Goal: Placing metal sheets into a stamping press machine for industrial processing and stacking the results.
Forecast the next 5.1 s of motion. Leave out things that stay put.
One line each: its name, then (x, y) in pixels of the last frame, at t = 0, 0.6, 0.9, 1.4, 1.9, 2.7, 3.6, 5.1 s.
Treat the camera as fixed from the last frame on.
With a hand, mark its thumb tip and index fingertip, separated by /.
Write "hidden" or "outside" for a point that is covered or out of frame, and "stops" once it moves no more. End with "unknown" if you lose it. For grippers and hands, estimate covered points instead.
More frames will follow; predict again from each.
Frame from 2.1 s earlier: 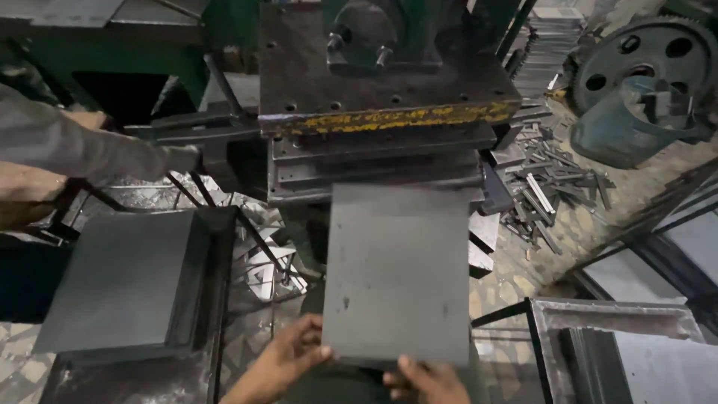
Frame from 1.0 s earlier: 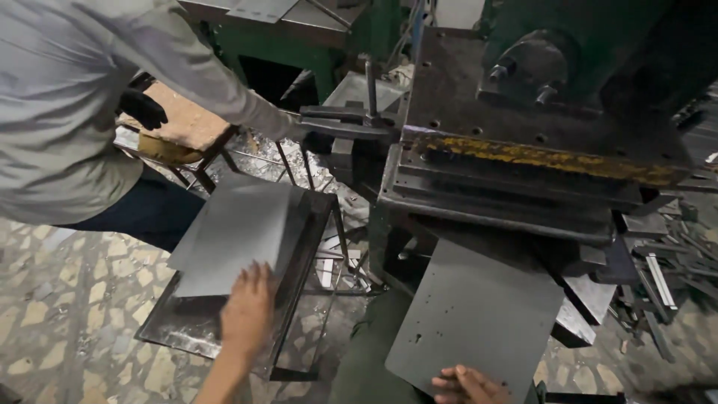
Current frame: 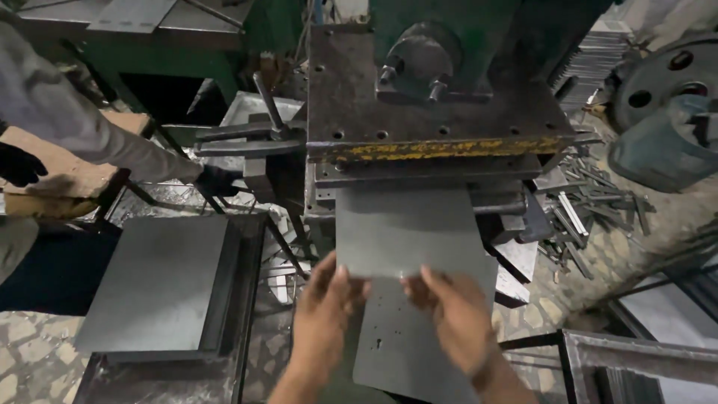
grey metal sheet: (406, 230) (411, 193) (415, 189) (414, 189) (419, 191) (434, 309) (426, 306) (429, 318)
grey metal sheet: (157, 281) (157, 281) (157, 281) (157, 281) (157, 281) (157, 281) (159, 311) (397, 193)
left hand: (341, 273)/(344, 255) (345, 203)/(355, 211) (349, 200)/(359, 208) (351, 200)/(361, 208) (355, 197)/(362, 205) (359, 374)/(360, 378) (191, 360)/(177, 325) (331, 210)/(342, 213)
right hand: (426, 275)/(411, 281) (418, 202)/(418, 208) (421, 197)/(422, 201) (423, 194)/(423, 200) (425, 193)/(425, 195) (442, 393)/(433, 384) (423, 374)/(415, 386) (417, 200)/(419, 205)

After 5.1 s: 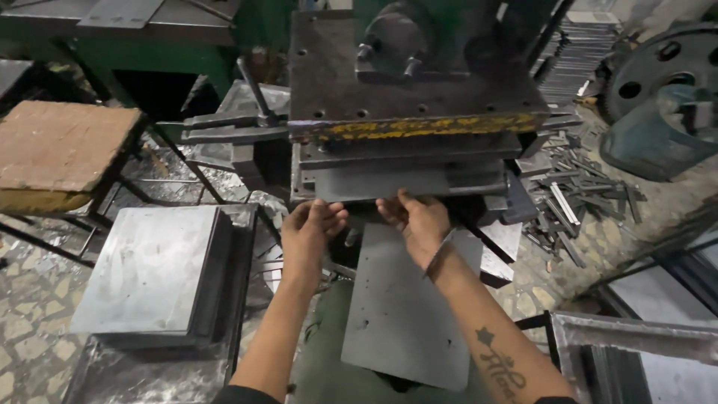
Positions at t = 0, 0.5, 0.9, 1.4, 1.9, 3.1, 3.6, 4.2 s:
grey metal sheet: (381, 183) (404, 182) (405, 180) (407, 183) (405, 186) (401, 304) (406, 316) (406, 316)
grey metal sheet: (149, 267) (149, 267) (149, 267) (149, 267) (149, 267) hidden (386, 218) (390, 180)
left hand: (316, 200)/(327, 203) (338, 200)/(349, 199) (338, 199)/(352, 200) (340, 198)/(359, 208) (269, 242)/(280, 249) unknown
right hand: (401, 190)/(404, 195) (424, 187)/(426, 193) (424, 187)/(428, 196) (424, 185)/(427, 193) (429, 201)/(419, 204) (392, 389)/(379, 383) (415, 253)/(405, 259) (408, 185)/(410, 189)

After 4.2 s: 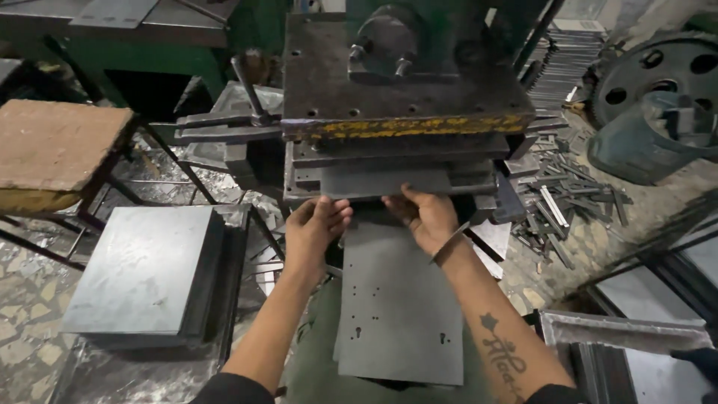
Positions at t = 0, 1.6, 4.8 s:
grey metal sheet: (385, 180) (398, 185) (395, 302)
grey metal sheet: (142, 268) (142, 268) (196, 266)
left hand: (322, 197)/(334, 202) (328, 218)/(336, 225) (111, 362)/(136, 346)
right hand: (402, 186)/(404, 190) (417, 186)/(415, 189) (361, 386)/(352, 377)

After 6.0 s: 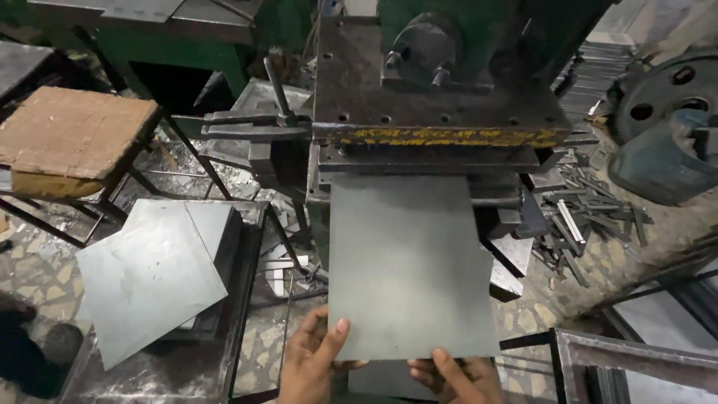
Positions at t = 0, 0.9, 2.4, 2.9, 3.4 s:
grey metal sheet: (408, 267) (396, 186) (417, 191) (429, 311) (403, 316)
left hand: (344, 322)/(346, 311) (339, 199)/(347, 202) unknown
right hand: (443, 355)/(437, 332) (417, 193)/(420, 197) (446, 199)/(439, 196) (453, 386)/(441, 376) (430, 393)/outside

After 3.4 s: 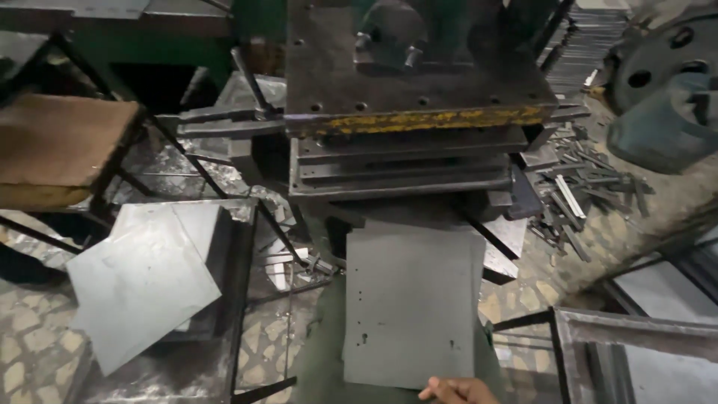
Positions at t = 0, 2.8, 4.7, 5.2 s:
grey metal sheet: (408, 307) (392, 284) stops
grey metal sheet: (144, 287) (150, 283) (184, 335) (269, 297)
left hand: (249, 377)/(267, 362) (135, 370)/(134, 364) outside unknown

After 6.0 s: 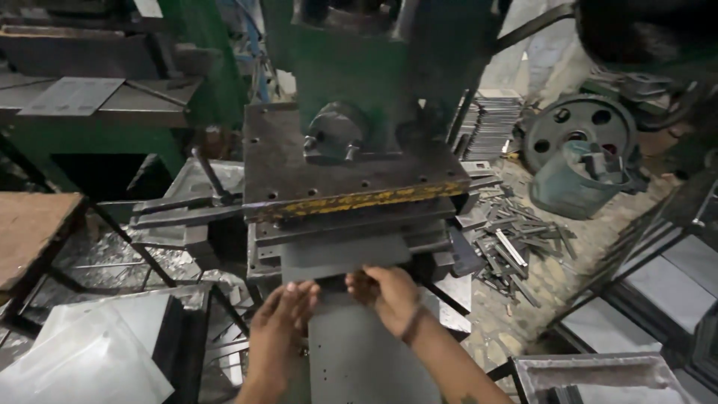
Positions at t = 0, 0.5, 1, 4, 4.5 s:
grey metal sheet: (343, 256) (360, 252) (345, 248) (332, 384) (332, 384)
grey metal sheet: (90, 361) (90, 361) (90, 361) outside outside
left hand: (287, 289)/(299, 284) (284, 282)/(296, 285) (288, 277)/(299, 280) outside outside
right hand: (370, 269)/(360, 271) (365, 262)/(357, 270) (367, 260)/(362, 265) (359, 349)/(342, 339) (274, 372)/(263, 318)

